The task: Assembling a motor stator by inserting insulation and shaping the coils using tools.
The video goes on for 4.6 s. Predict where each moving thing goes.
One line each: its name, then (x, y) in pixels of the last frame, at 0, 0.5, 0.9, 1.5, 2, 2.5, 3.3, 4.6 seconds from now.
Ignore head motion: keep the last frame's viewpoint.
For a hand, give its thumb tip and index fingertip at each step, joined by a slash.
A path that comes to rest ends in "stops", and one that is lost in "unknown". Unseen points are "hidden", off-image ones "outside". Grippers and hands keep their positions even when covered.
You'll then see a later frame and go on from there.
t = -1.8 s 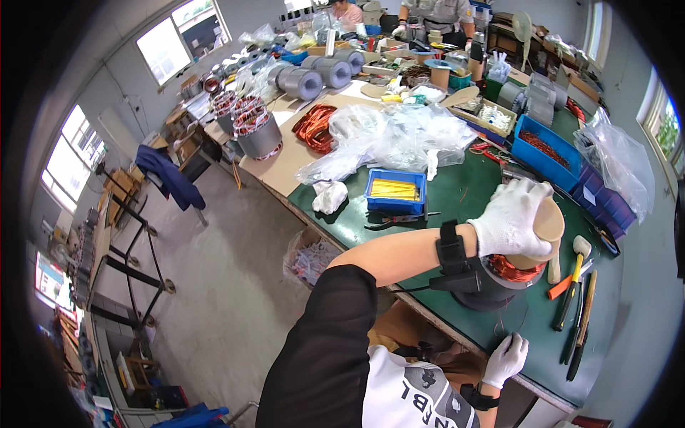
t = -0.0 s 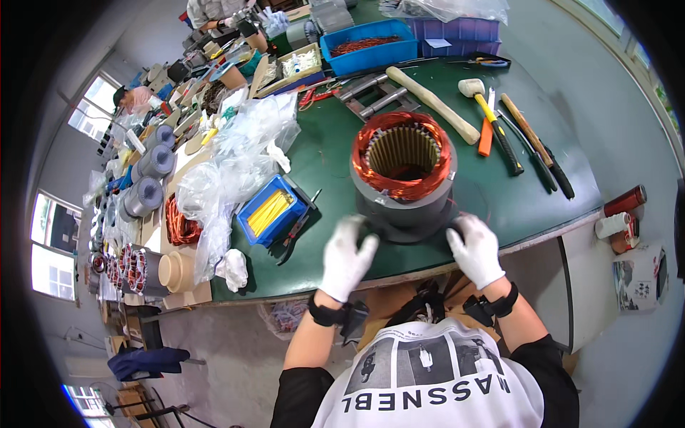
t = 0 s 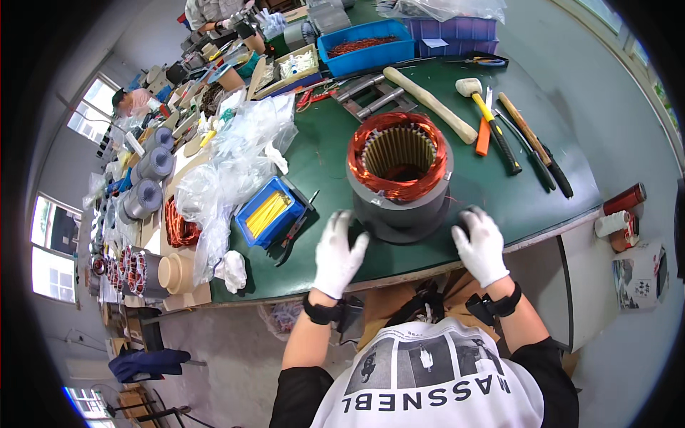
long metal tool with black handle: hidden hidden hidden hidden hidden (407, 59) (382, 75) (537, 196)
left hand: (363, 233)/(350, 216) (420, 210)/(394, 164) (412, 228)/(400, 193) (328, 251)/(329, 248) (319, 254)/(316, 247) (338, 267)/(334, 254) (338, 277)/(335, 260) (265, 265)/(256, 260)
right hand: (456, 227)/(464, 216) (490, 222)/(495, 207) (535, 171)/(542, 160) (459, 236)/(458, 225) (485, 222)/(483, 215) (410, 64)/(415, 63) (391, 67)/(394, 68) (532, 240)/(530, 242)

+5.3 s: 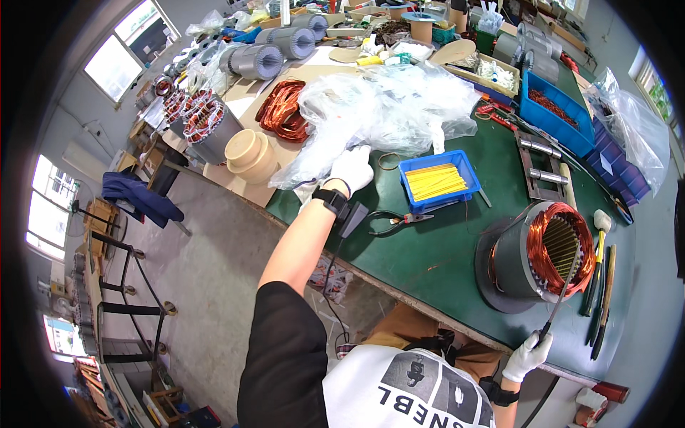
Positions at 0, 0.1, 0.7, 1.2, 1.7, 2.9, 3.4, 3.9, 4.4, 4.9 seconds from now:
long metal tool with black handle: (560, 300) (560, 301) (563, 303) (543, 303) (536, 284) (554, 353) (554, 334) (545, 326) (566, 332) (558, 359)
white insulation strip: hidden (385, 167) (385, 167) (388, 170) (364, 166) (559, 299) (558, 305) (557, 299) (569, 302) (556, 302)
left hand: (363, 162)/(365, 154) (365, 172)/(365, 171) (375, 153)/(391, 133) (376, 172)/(371, 168) (348, 171)/(348, 164) (531, 289)/(542, 287) (544, 304)/(547, 301) (530, 290)/(541, 288) (541, 295)/(550, 293) (525, 292)/(536, 291)
right hand: (539, 331)/(538, 335) (540, 333)/(537, 337) (540, 334)/(538, 337) (534, 332)/(533, 338) (528, 331)/(534, 329) (537, 408)/(555, 383) (544, 385)/(557, 361) (534, 376)/(547, 353) (557, 375)/(568, 351) (542, 412)/(559, 388)

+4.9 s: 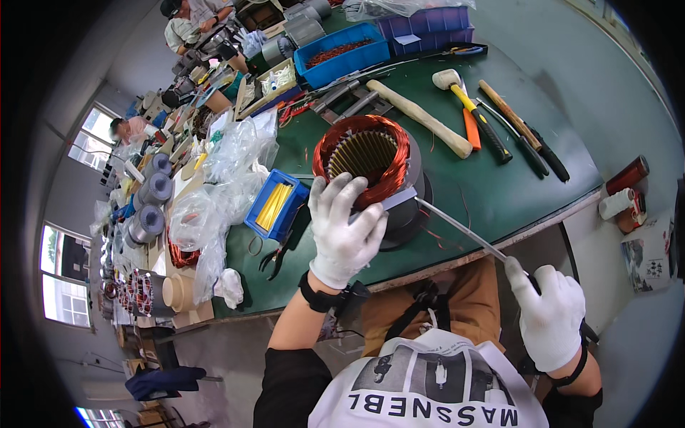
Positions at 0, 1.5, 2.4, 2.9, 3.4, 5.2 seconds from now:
long metal tool with black handle: (473, 235) (471, 223) (450, 223) (441, 218) (446, 213) (439, 210)
white insulation strip: (392, 201) (414, 188) (401, 193) (395, 199) (406, 191) (408, 189)
left hand: (380, 216)/(380, 209) (401, 204)/(398, 200) (390, 209)/(388, 205) (383, 213)/(379, 206) (398, 206)/(394, 198) (401, 204)/(398, 197)
right hand: (527, 292)/(513, 257) (523, 279)/(505, 245) (506, 276)/(491, 241) (490, 263)/(476, 233) (496, 260)/(478, 226) (484, 253)/(467, 223)

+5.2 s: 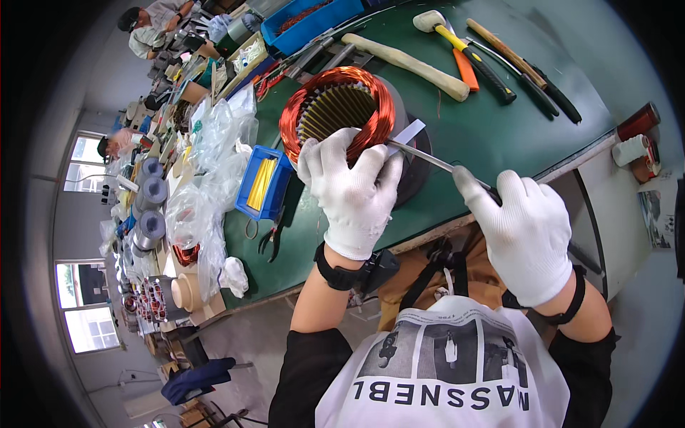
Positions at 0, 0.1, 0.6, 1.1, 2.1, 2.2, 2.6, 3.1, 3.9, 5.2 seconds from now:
grey stator with copper windings: (342, 123) (343, 125) (337, 126) (338, 122) (344, 117) (343, 117) (343, 119) (357, 133) (371, 111) (389, 114)
long metal tool with black handle: (435, 162) (429, 162) (443, 184) (458, 164) (457, 175) (453, 171) (429, 153) (429, 155) (501, 137) (519, 119)
white insulation strip: (398, 141) (398, 142) (372, 162) (388, 138) (387, 141) (388, 140) (394, 135) (385, 160) (419, 130) (343, 194)
left hand: (391, 160)/(385, 152) (389, 160)/(383, 154) (363, 179)/(353, 170) (382, 158)/(378, 153) (379, 160)/(370, 156) (380, 160)/(372, 154) (386, 151)/(377, 148) (296, 100)/(304, 80) (388, 167)/(380, 161) (242, 209)/(224, 193)
right hand: (494, 208)/(470, 174) (491, 210)/(463, 173) (515, 235)/(488, 199) (527, 222)/(504, 184) (529, 234)/(507, 191) (523, 225)/(499, 184) (491, 198)/(465, 166) (490, 194)/(466, 163) (541, 161)/(531, 143) (459, 178)/(456, 172)

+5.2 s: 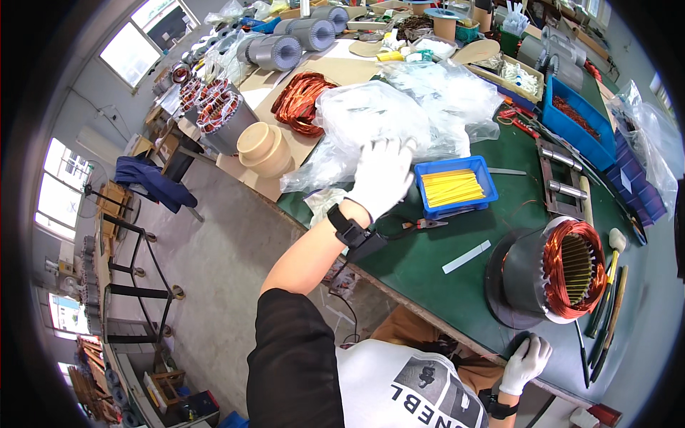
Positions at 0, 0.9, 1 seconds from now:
left hand: (402, 169)/(408, 140) (322, 127)/(324, 133) (321, 119)/(327, 126)

